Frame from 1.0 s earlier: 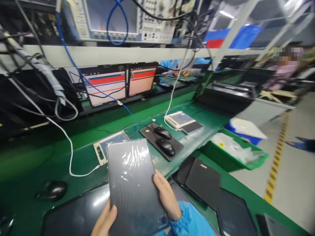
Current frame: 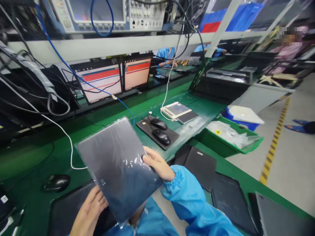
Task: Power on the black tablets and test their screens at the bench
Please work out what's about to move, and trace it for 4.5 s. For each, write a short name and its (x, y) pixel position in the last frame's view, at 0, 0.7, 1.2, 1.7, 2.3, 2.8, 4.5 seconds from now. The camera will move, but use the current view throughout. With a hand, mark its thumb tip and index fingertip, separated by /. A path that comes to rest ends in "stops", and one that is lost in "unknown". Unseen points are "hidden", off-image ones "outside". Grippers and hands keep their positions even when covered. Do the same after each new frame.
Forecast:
black tablet with grey film-covered back: (120, 168) (129, 167) (121, 181) (119, 191) (126, 192) (123, 191) (93, 190)
left hand: (98, 195)/(104, 182) (100, 188)/(106, 173) (98, 186)/(109, 181) (94, 194)/(105, 189) (104, 189)/(115, 184) (97, 188)/(113, 181) (77, 210)/(99, 186)
right hand: (143, 158)/(133, 149) (155, 164)/(148, 157) (153, 155)/(145, 140) (133, 166)/(132, 148) (142, 157)/(135, 149) (142, 159)/(135, 150) outside/(71, 211)

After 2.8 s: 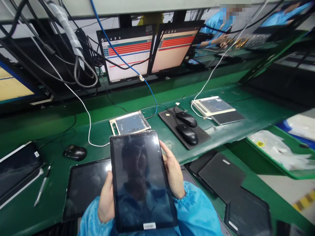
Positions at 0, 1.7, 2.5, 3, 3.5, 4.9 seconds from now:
black tablet with grey film-covered back: (141, 180) (108, 168) (105, 171) (105, 167) (105, 173) (124, 166)
left hand: (114, 169)/(131, 167) (93, 181)/(115, 166) (82, 187)/(99, 166) (86, 189)/(97, 186) (81, 190)/(102, 170) (101, 173)/(114, 166)
right hand: (169, 154)/(158, 140) (108, 221)/(93, 192) (126, 182)/(119, 160) (96, 217)/(87, 200) (114, 205)/(106, 188) (183, 158)/(179, 148)

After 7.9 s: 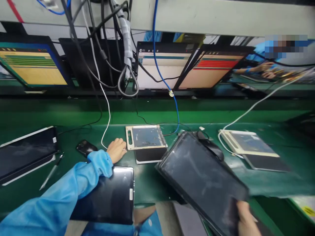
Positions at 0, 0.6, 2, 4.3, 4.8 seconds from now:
black tablet with grey film-covered back: (203, 182) (188, 192) (163, 166) (146, 143) (146, 143)
white USB cable: (108, 121) (120, 134) (114, 121) (110, 127) (110, 127)
left hand: (126, 151)/(125, 150) (142, 189)/(136, 201) (130, 162)/(131, 159) unknown
right hand: (224, 196)/(215, 192) (218, 188)/(205, 188) unknown

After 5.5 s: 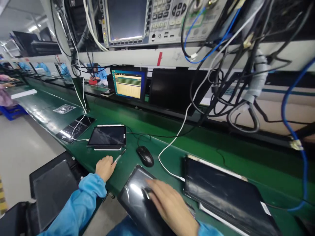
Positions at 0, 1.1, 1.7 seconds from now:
silver pen: (117, 159) (138, 135) (140, 139)
left hand: (115, 161)/(113, 164) (121, 145)/(121, 138) (119, 143)/(120, 137)
right hand: (150, 191)/(144, 179) (127, 131)/(127, 133) (130, 132)/(130, 131)

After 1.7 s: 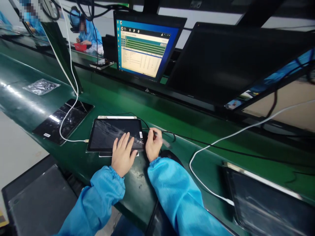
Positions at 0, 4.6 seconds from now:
black tablet: (159, 223) (168, 210)
left hand: (134, 148)/(134, 138) outside

